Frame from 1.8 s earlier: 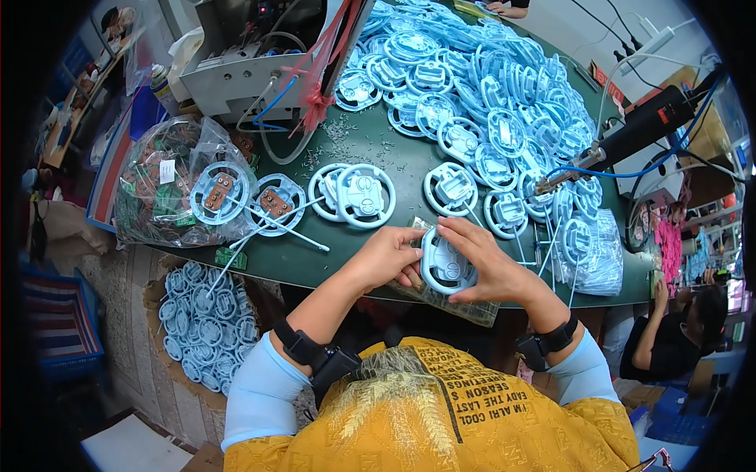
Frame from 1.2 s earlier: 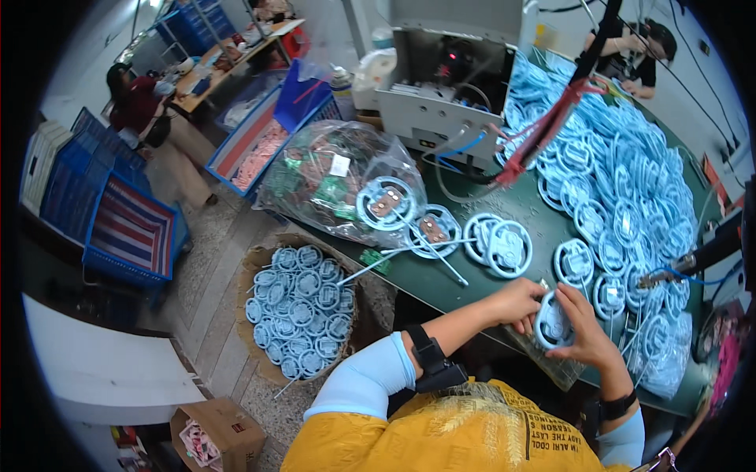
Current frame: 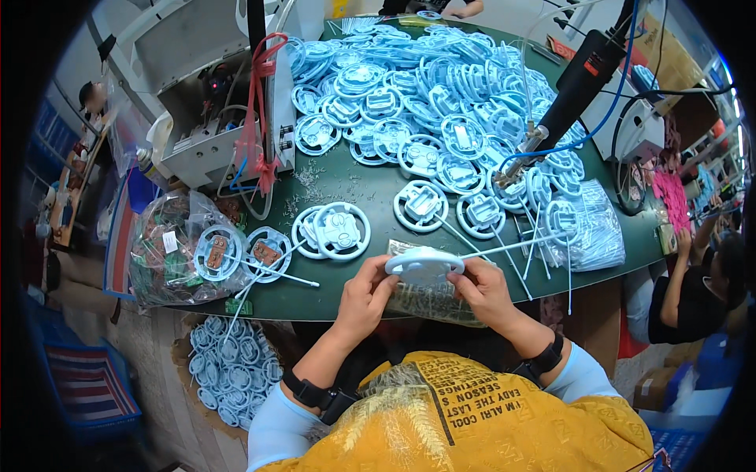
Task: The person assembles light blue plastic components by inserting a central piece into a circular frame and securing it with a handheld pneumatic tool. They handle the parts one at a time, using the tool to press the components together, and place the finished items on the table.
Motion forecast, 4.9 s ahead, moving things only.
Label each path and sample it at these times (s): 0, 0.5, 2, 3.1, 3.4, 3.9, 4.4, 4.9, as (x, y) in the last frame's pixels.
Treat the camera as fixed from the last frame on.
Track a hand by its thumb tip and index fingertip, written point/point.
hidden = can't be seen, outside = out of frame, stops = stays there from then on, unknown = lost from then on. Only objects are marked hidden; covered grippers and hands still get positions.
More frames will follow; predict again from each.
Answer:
light blue toy steering wheel with antenna: (424, 264) (421, 261) (439, 285) (431, 285) stops
black power screwdriver with blue hose: (575, 94) (575, 94) (575, 94) (565, 100) (591, 109) (532, 117) (515, 125) (531, 117)
left hand: (396, 278)/(395, 259) (398, 276)/(390, 240) (419, 299)/(429, 278) (427, 272)/(428, 244) (410, 272)/(407, 252) (421, 320)/(423, 265) (419, 321)/(421, 267) (423, 319)/(391, 248)
right hand: (448, 280)/(448, 273) (454, 269)/(453, 253) (465, 289)/(460, 273) (511, 132)/(511, 85) (533, 122)/(538, 82) (470, 141)/(485, 98) (461, 149)/(474, 112) (472, 130)/(482, 71)

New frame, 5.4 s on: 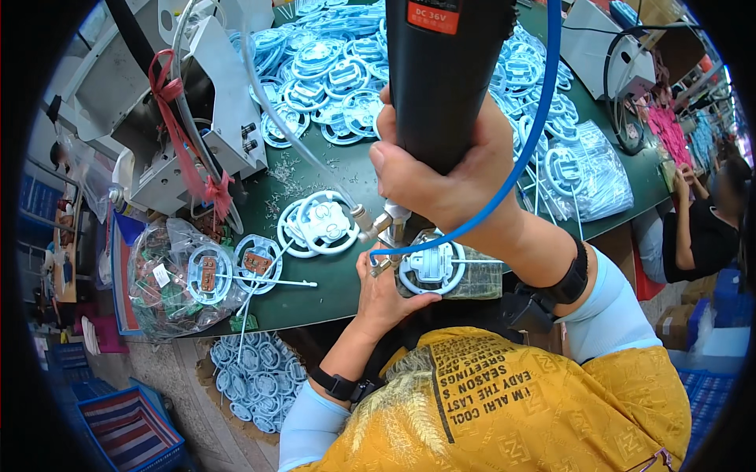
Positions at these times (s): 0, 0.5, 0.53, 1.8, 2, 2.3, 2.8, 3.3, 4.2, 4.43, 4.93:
light blue toy steering wheel with antenna: (431, 264) (429, 261) (429, 260) (426, 247) (427, 249) (426, 250) (423, 251) (422, 247) (421, 238) stops
black power screwdriver with blue hose: (439, 94) (575, 71) (568, 69) (561, 86) (538, 104) (534, 112) (550, 102) (492, 136) (577, 92) (563, 101) (539, 98)
left hand: (437, 299)/(411, 254) (433, 294)/(418, 237) (432, 294)/(422, 238) (428, 277)/(418, 233) (429, 277)/(418, 240) (429, 278)/(419, 239) (429, 276)/(415, 239) (429, 281)/(415, 239) (444, 273)/(455, 242) (445, 274)/(457, 253) (444, 274)/(456, 252)
right hand: (376, 158)/(383, 95) (497, 82)/(506, 20) (502, 89)/(509, 26) (505, 110)/(525, 53) (479, 139)/(497, 69) (477, 150)/(496, 89) (481, 142)/(501, 56) (425, 195)/(446, 119) (534, 106)/(545, 54) (511, 131)/(527, 83) (489, 140)/(507, 89)

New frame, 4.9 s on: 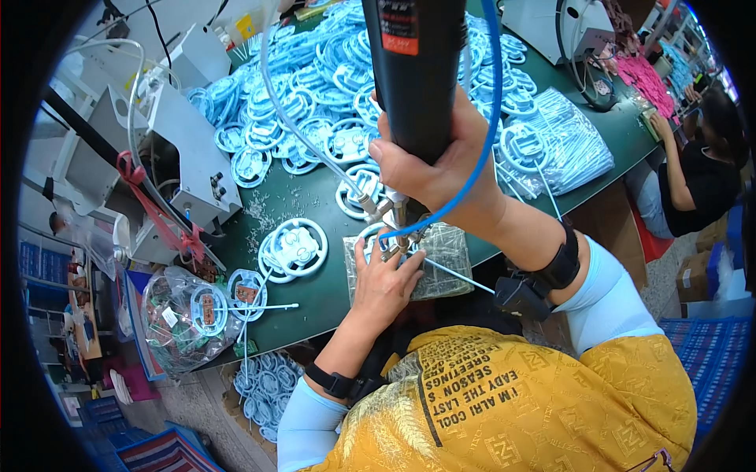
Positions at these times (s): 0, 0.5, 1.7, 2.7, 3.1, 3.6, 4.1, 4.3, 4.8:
light blue toy steering wheel with antenna: (385, 247) (382, 259) (235, 406) hidden hidden hidden hidden hidden hidden
black power screwdriver with blue hose: (418, 92) (465, 43) (437, 8) stops
light blue wheel cover with cartoon face: (299, 247) (299, 247) (299, 247) (354, 240) (403, 248) (411, 250) (441, 230) (394, 260) (374, 264)
light blue wheel base with circuit board and antenna: (279, 256) (279, 256) (279, 256) (279, 256) (281, 251) (210, 232) (369, 269) (371, 266) (376, 270)
left hand: (416, 277)/(421, 254) (387, 281)/(369, 236) (233, 420)/(240, 401) (321, 358)/(328, 358) (298, 259)/(273, 246) (251, 253)/(173, 212) (380, 296)/(338, 243) (372, 295)/(337, 242) (353, 279)/(355, 262)
right hand: (375, 152)/(383, 96) (424, 67)/(447, 29) (340, 262)/(303, 241) (377, 214)/(374, 212) (426, 263)/(426, 255) (431, 281)/(410, 227) (460, 278)/(436, 188) (422, 293)/(389, 226) (405, 291)/(368, 234)

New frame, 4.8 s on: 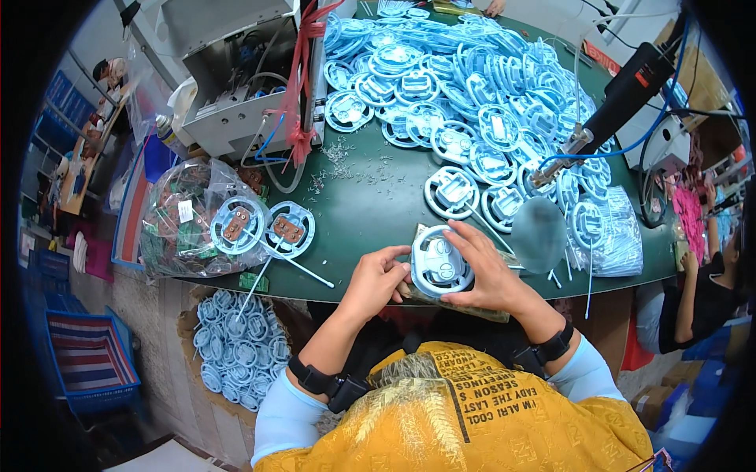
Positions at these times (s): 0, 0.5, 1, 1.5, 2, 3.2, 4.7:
black power screwdriver with blue hose: (621, 103) (621, 103) (621, 103) (621, 103) (621, 103) (617, 124) (528, 108)
left hand: (407, 265)/(411, 251) (412, 268)/(416, 254) (414, 268)/(418, 257) (416, 259)/(420, 250) (417, 257)/(419, 256) (416, 282)/(428, 261) (436, 297)/(425, 251)
right hand: (449, 298)/(447, 231) (447, 302)/(446, 236) (449, 303)/(449, 238) (447, 302)/(450, 239) (434, 309)/(446, 244) (588, 106)/(586, 67) (473, 121)/(481, 78)

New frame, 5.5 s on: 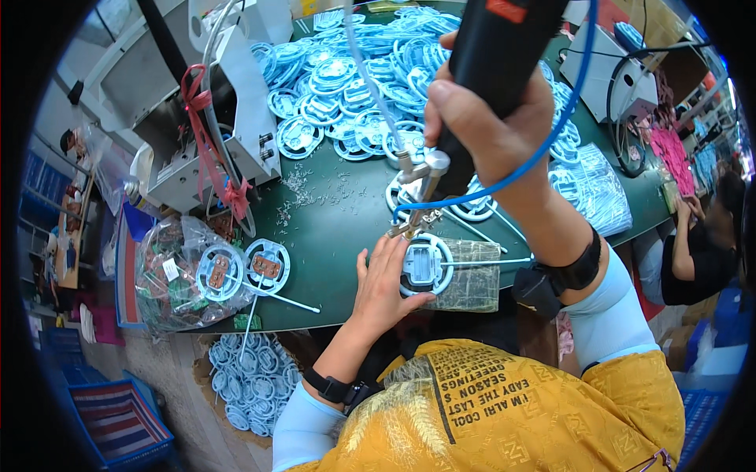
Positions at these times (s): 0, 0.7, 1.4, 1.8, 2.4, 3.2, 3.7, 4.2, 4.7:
black power screwdriver with blue hose: (487, 77) (468, 88) (527, 99) (512, 111) (552, 158) (598, 185) (486, 180) (514, 171) (593, 139)
left hand: (426, 300)/(402, 241) (423, 300)/(397, 236) (423, 298)/(417, 240) (423, 297)/(421, 243) (420, 298)/(408, 247) (422, 297)/(408, 247) (424, 299)/(409, 255) (421, 300)/(409, 255) (440, 289)/(452, 265)
right hand: (438, 87)/(445, 43) (409, 111)/(425, 73) (455, 115)/(470, 76) (444, 132)/(461, 84) (472, 171)/(479, 107) (505, 179)/(513, 86) (410, 215)/(421, 144) (435, 214)/(450, 130) (522, 131)/(537, 90)

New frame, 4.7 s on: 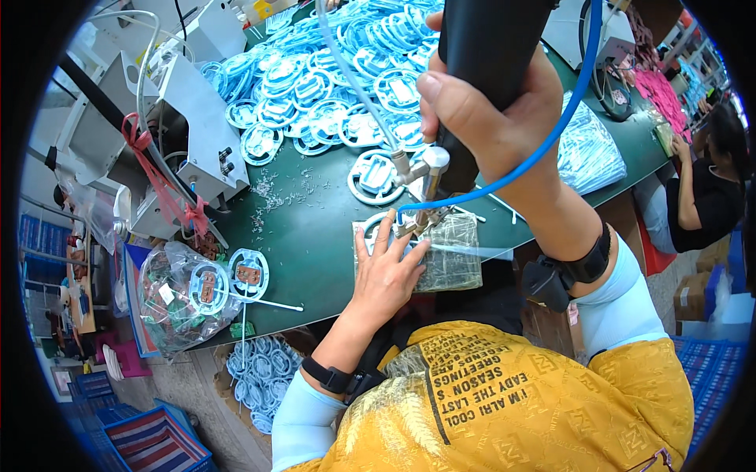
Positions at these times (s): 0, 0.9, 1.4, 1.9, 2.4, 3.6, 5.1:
black power screwdriver with blue hose: (487, 65) (472, 61) (490, 19) outside outside outside (416, 25)
light blue wheel cover with cartoon face: hidden hidden hidden (314, 250) (345, 254) (379, 276) hidden
light blue wheel base with circuit board and antenna: (389, 238) (391, 238) (374, 247) (296, 260) (325, 269) (364, 289) (388, 265)
left hand: (419, 270)/(427, 243) (416, 272)/(426, 244) (377, 276)/(360, 229) (316, 269)/(291, 254) (338, 288)/(310, 258) (369, 288)/(367, 269) (347, 178)/(311, 139)
right hand: (420, 86)/(438, 34) (409, 91)/(416, 28) (502, 47)/(521, 5) (534, 148)/(536, 171) (373, 278)/(379, 258) (404, 282)/(398, 262) (365, 109)/(375, 44)

